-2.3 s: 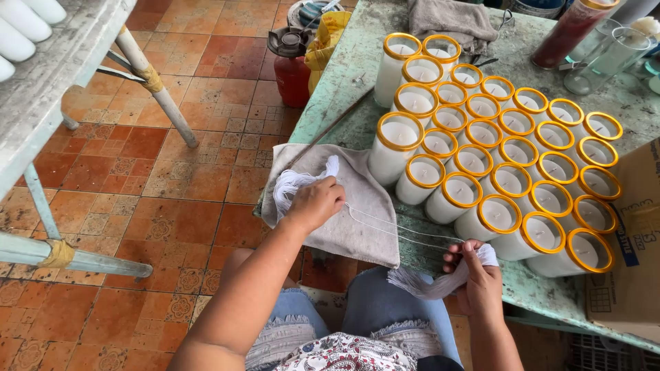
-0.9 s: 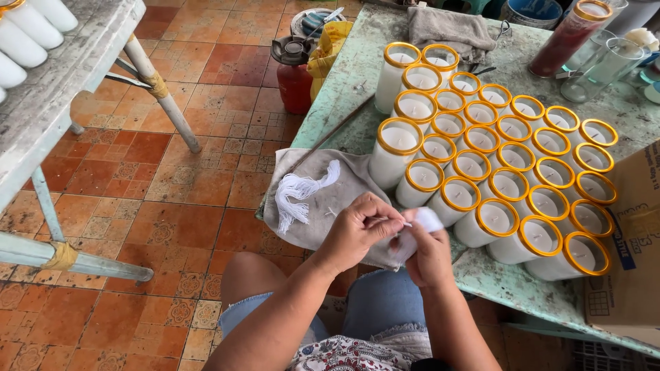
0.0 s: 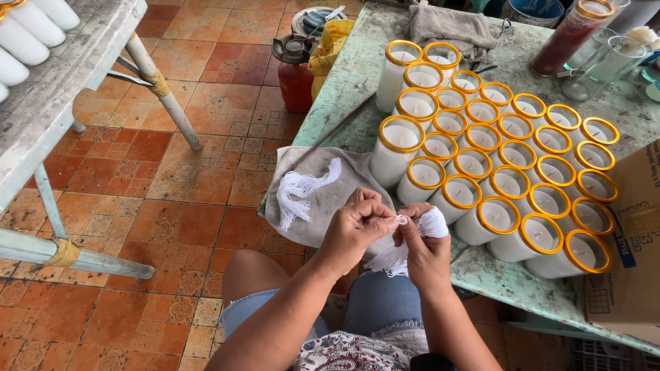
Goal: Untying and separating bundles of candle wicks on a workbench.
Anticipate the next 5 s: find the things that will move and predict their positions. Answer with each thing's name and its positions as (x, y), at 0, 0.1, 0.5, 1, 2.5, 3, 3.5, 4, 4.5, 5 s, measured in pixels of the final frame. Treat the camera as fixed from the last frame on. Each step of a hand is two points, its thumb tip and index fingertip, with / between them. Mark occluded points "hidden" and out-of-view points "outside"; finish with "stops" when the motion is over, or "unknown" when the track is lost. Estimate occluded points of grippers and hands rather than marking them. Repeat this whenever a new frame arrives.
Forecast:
thick white wick bundle: (425, 227) (428, 229) (421, 227) (397, 209) (381, 166) (376, 158) (419, 89) (376, 146) (381, 223) (402, 236)
smaller white wick bundle: (298, 184) (298, 184) (298, 184) (298, 184) (316, 155) (314, 164) (311, 178) (296, 195) (306, 188) (305, 182)
left hand: (396, 221)/(393, 222) (395, 219)/(394, 219) (400, 219)/(396, 215) (383, 177)/(385, 173) (330, 158)/(328, 154) (326, 154)/(328, 150) (321, 157)/(317, 158) (361, 150)/(365, 137) (331, 169)/(331, 173) (318, 169)/(324, 164)
right hand: (402, 216)/(400, 217) (400, 219)/(405, 219) (425, 211)/(417, 220) (382, 202)/(377, 190) (360, 148)/(357, 149) (353, 134)/(354, 139) (412, 43)/(414, 49) (354, 139)/(349, 142) (380, 191)/(376, 199) (425, 205)/(422, 207)

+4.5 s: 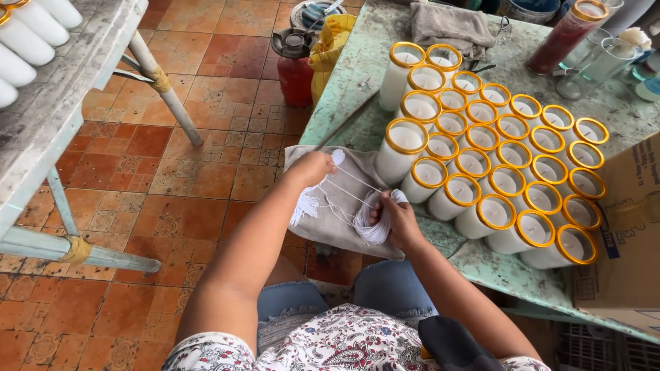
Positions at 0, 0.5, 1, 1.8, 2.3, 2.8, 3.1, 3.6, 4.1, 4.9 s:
thick white wick bundle: (384, 222) (403, 233) (405, 235) (434, 173) (425, 173) (458, 133) (409, 134) (392, 145) (367, 166) (376, 155)
left hand: (334, 169)/(334, 172) (322, 169)/(328, 164) (319, 183)/(323, 181) (322, 192)/(322, 190) (333, 199)/(332, 199) (310, 165)/(306, 166) (334, 135)/(335, 128) (359, 132)/(356, 130) (350, 127)/(347, 125) (355, 132)/(351, 130)
right hand: (382, 191)/(378, 198) (425, 204)/(422, 206) (432, 208)/(427, 209) (421, 150)/(417, 158) (411, 159)/(407, 161) (444, 98)/(454, 80) (375, 135)/(373, 103) (365, 133)/(375, 103) (353, 136)/(353, 137) (357, 136)/(359, 134)

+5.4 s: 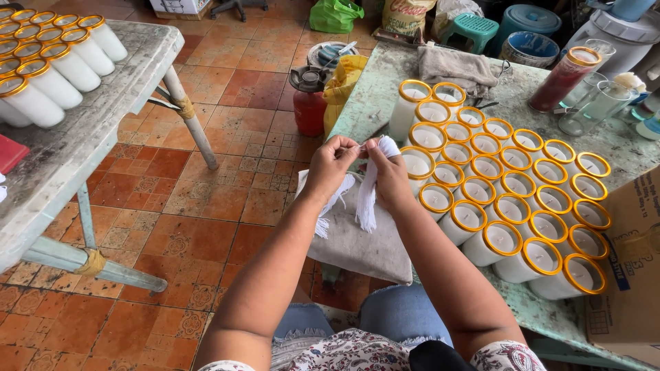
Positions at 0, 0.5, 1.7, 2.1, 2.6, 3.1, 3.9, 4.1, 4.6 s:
thick white wick bundle: (372, 173) (360, 170) (406, 147) (399, 173) (394, 174) (388, 176) (395, 156) (413, 116) (378, 161)
smaller white wick bundle: (334, 198) (334, 198) (339, 192) (335, 179) (333, 175) (333, 174) (323, 183) (324, 191) (338, 186)
left hand: (360, 149)/(359, 149) (354, 142)/(354, 141) (346, 197)/(335, 188) (345, 167)/(347, 162) (342, 161)/(344, 154) (340, 161)/(342, 153) (334, 163)/(335, 160) (330, 172)/(330, 174) (364, 134)/(366, 147)
right hand: (366, 137)/(361, 148) (359, 135)/(351, 141) (400, 120)/(400, 95) (381, 148)/(379, 147) (371, 152)/(374, 153) (375, 147)/(377, 148) (398, 113)/(398, 117) (414, 75)/(416, 81) (359, 140)/(356, 145)

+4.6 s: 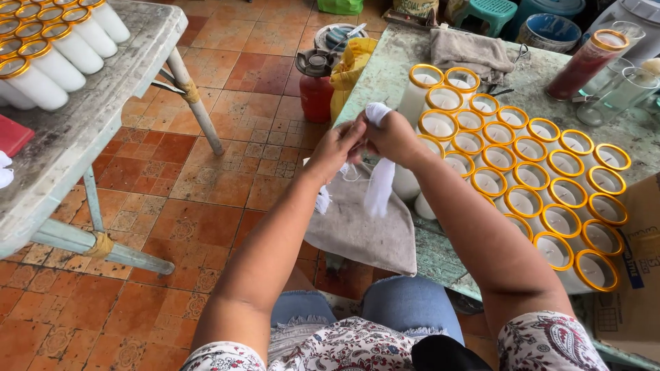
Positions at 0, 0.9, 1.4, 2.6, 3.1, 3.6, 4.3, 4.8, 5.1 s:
thick white wick bundle: (382, 149) (414, 139) (415, 142) (391, 145) (394, 157) (377, 169) (382, 160) (379, 151) (372, 163)
left hand: (368, 122)/(370, 135) (330, 191)/(331, 191) (344, 197)/(343, 196) (351, 127)/(362, 125) (369, 137)/(367, 133) (356, 126)/(354, 127) (362, 131)/(359, 131) (364, 131)/(362, 127) (367, 134)/(367, 129)
right hand: (362, 128)/(359, 133) (408, 114)/(407, 116) (408, 118)/(408, 122) (360, 137)/(367, 106) (380, 130)/(380, 119) (365, 137)/(366, 137) (363, 140)/(364, 133) (385, 117)/(383, 126) (372, 150)/(367, 143)

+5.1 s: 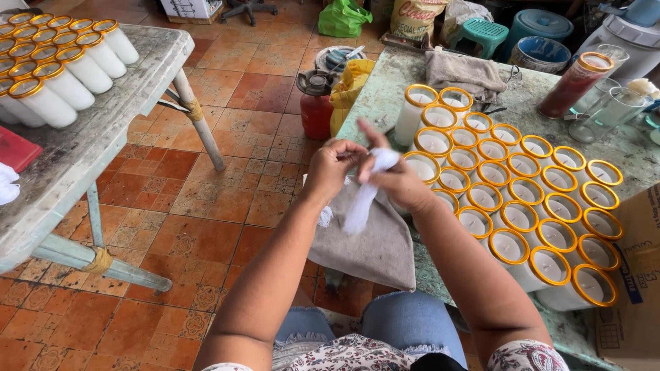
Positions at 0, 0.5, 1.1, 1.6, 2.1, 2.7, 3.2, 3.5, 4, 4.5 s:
thick white wick bundle: (371, 180) (409, 158) (401, 175) (401, 176) (397, 179) (396, 180) (407, 165) (447, 151) (406, 168) (405, 172)
smaller white wick bundle: (327, 213) (332, 190) (336, 177) (343, 173) (341, 174) (341, 175) (308, 188) (269, 188) (357, 198) (357, 198)
left hand: (366, 153)/(366, 148) (334, 190)/(328, 180) (338, 163)/(335, 155) (344, 157)/(339, 149) (344, 156)/(339, 148) (345, 155)/(342, 148) (314, 179)/(316, 171) (266, 164)/(262, 157) (383, 158)/(379, 147) (383, 154)/(379, 150)
right hand: (371, 168)/(366, 161) (391, 133)/(394, 110) (380, 152)/(381, 157) (375, 165)/(378, 160) (370, 166)/(373, 163) (368, 169)/(371, 163) (401, 138)/(401, 138) (463, 109)/(465, 113) (385, 149)/(390, 149) (378, 150)/(385, 149)

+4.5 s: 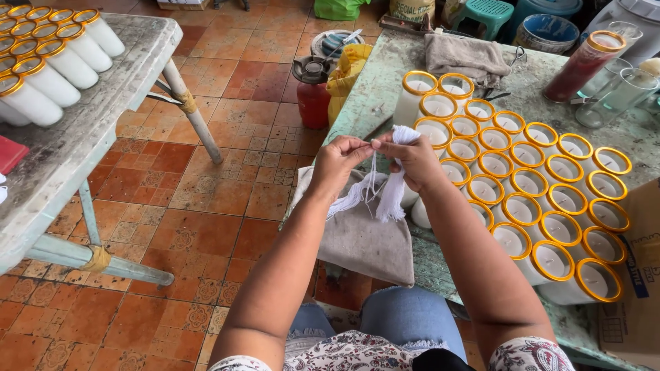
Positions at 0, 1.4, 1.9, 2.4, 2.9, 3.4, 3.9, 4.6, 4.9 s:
thick white wick bundle: (398, 167) (434, 124) (389, 165) (411, 158) (409, 162) (409, 161) (407, 163) (440, 146) (417, 145)
left hand: (375, 149)/(371, 145) (330, 190)/(330, 192) (358, 151)/(364, 134) (334, 207)/(340, 210) (331, 221)/(334, 219) (347, 212)/(344, 211) (336, 225)/(336, 226) (291, 196)/(289, 196) (303, 199)/(301, 197)
right hand: (369, 145)/(377, 143) (437, 80)/(441, 83) (358, 166)/(362, 162) (395, 124)/(394, 127) (400, 129)/(399, 133) (400, 129)/(398, 133) (394, 132)/(394, 135) (421, 121)/(423, 109) (386, 141)/(383, 118)

